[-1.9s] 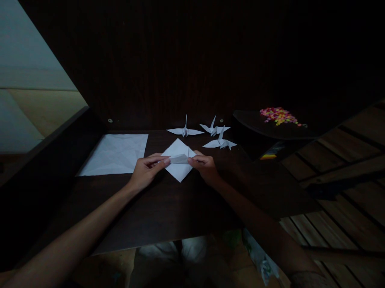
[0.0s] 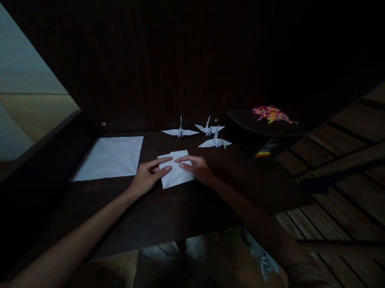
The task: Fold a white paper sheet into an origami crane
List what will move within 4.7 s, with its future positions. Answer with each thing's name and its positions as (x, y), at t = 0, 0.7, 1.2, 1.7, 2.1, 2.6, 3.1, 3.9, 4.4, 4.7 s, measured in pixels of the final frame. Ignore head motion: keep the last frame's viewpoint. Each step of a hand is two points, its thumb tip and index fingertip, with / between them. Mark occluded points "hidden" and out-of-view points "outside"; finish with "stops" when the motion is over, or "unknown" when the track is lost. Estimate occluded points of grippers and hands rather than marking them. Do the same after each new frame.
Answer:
white paper being folded: (176, 170) (175, 179) (177, 183) (177, 185) (177, 189) (176, 178) (177, 170) (179, 189) (178, 186) (173, 172)
left hand: (171, 170)/(171, 159) (170, 171)/(172, 161) (171, 177)/(174, 168) (172, 176)/(175, 168) (176, 183)/(179, 173) (174, 176)/(174, 164) (174, 185)/(179, 166) (176, 183)/(180, 174) (175, 178)/(178, 171) (171, 169)/(168, 165)
right hand: (179, 165)/(175, 162) (177, 174)/(177, 159) (180, 172)/(176, 167) (179, 171)/(176, 163) (177, 183)/(173, 168) (180, 166)/(178, 159) (190, 155)/(180, 158) (181, 171)/(177, 170) (187, 172)/(175, 168) (181, 184)/(173, 169)

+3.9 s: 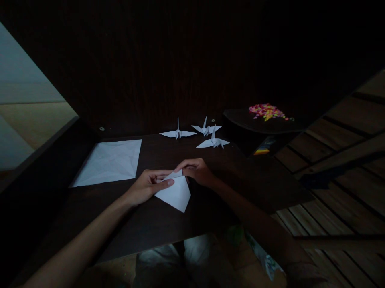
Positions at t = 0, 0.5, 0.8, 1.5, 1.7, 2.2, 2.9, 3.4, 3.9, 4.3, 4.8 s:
white paper being folded: (177, 190) (177, 187) (171, 173) (169, 167) (170, 166) (174, 169) (173, 171) (175, 171) (172, 180) (173, 182) (174, 186)
left hand: (174, 184)/(178, 175) (173, 179)/(176, 172) (168, 170)/(166, 167) (170, 175)/(171, 165) (173, 179)/(172, 166) (176, 181)/(176, 169) (176, 181)/(172, 170) (174, 178)/(166, 168) (171, 174)/(173, 168) (171, 173)/(174, 167) (166, 168)/(174, 171)
right hand: (178, 173)/(175, 172) (184, 173)/(173, 170) (179, 185)/(170, 170) (179, 169)/(179, 170) (179, 165)/(179, 165) (179, 164)/(183, 156) (177, 164)/(181, 170) (177, 163)/(176, 160) (175, 169)/(169, 165) (174, 173)/(170, 166) (176, 174)/(171, 170)

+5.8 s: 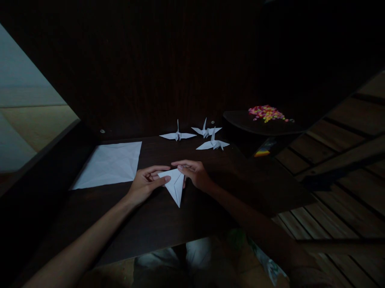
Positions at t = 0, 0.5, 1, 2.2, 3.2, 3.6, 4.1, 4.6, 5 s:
left hand: (170, 179)/(170, 169) (170, 179)/(171, 169) (169, 172)/(171, 175) (166, 182)/(171, 168) (169, 177)/(169, 179) (168, 174)/(167, 174) (166, 171)/(163, 169) (168, 173)/(164, 161) (164, 171)/(162, 161)
right hand: (177, 169)/(172, 165) (177, 167)/(175, 165) (174, 171)/(175, 166) (177, 168)/(175, 167) (178, 172)/(176, 170) (177, 173)/(179, 175) (178, 175)/(179, 176) (179, 168)/(178, 163) (181, 167)/(177, 162)

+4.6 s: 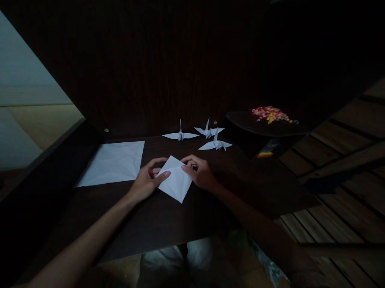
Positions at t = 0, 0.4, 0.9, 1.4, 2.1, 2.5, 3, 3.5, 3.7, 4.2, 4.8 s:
left hand: (170, 173)/(167, 160) (167, 170)/(165, 161) (172, 190)/(177, 173) (172, 196)/(176, 172) (170, 188)/(175, 176) (171, 196)/(175, 175) (171, 193)/(175, 175) (171, 192)/(175, 175) (171, 192)/(175, 177) (168, 181)/(174, 183) (171, 184)/(174, 185)
right hand: (181, 167)/(181, 163) (183, 166)/(179, 162) (181, 176)/(176, 173) (179, 202)/(172, 170) (177, 193)/(177, 188) (179, 194)/(178, 188) (178, 192)/(178, 186) (179, 199)/(177, 187) (178, 196)/(178, 190) (176, 181)/(181, 183) (175, 186)/(180, 183)

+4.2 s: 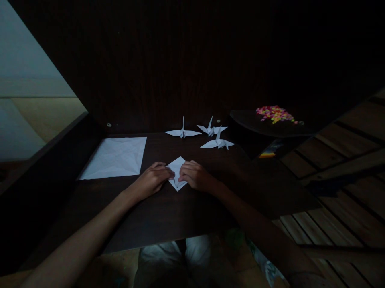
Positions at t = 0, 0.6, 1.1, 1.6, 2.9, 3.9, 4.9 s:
white paper being folded: (177, 173) (177, 173) (178, 177) (178, 178) (178, 185) (176, 188) (175, 187)
left hand: (169, 178)/(175, 180) (172, 181)/(175, 182) (174, 179)/(176, 175) (169, 180)/(176, 165) (171, 176)/(173, 163) (171, 176)/(174, 169) (175, 171)/(176, 169)
right hand: (178, 178)/(182, 180) (176, 183)/(181, 180) (177, 177)/(180, 179) (184, 180)/(177, 172) unknown

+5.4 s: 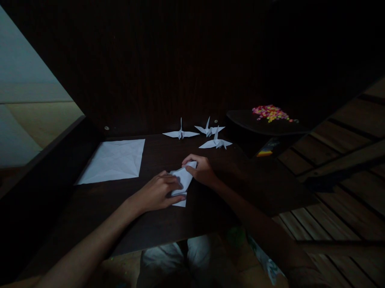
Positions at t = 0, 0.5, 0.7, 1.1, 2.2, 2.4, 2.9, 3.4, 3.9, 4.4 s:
white paper being folded: (181, 183) (182, 183) (182, 182) (180, 183) (173, 178) (173, 179) (177, 181) (177, 182) (174, 185) (174, 183)
left hand: (183, 198)/(185, 193) (184, 196)/(187, 196) (187, 198)/(186, 194) (183, 187)/(181, 184) (180, 187)/(187, 174) (180, 187)/(187, 174) (180, 183)/(181, 165) (178, 184)/(183, 172) (175, 179)/(178, 167) (173, 178)/(177, 165)
right hand: (188, 167)/(183, 165) (187, 167)/(182, 167) (187, 167)/(182, 167) (187, 167)/(182, 167) (187, 169)/(182, 169) (187, 169)/(182, 169) (186, 169)/(181, 170) (183, 171)/(181, 172) (175, 174)/(168, 169) (174, 180)/(169, 164)

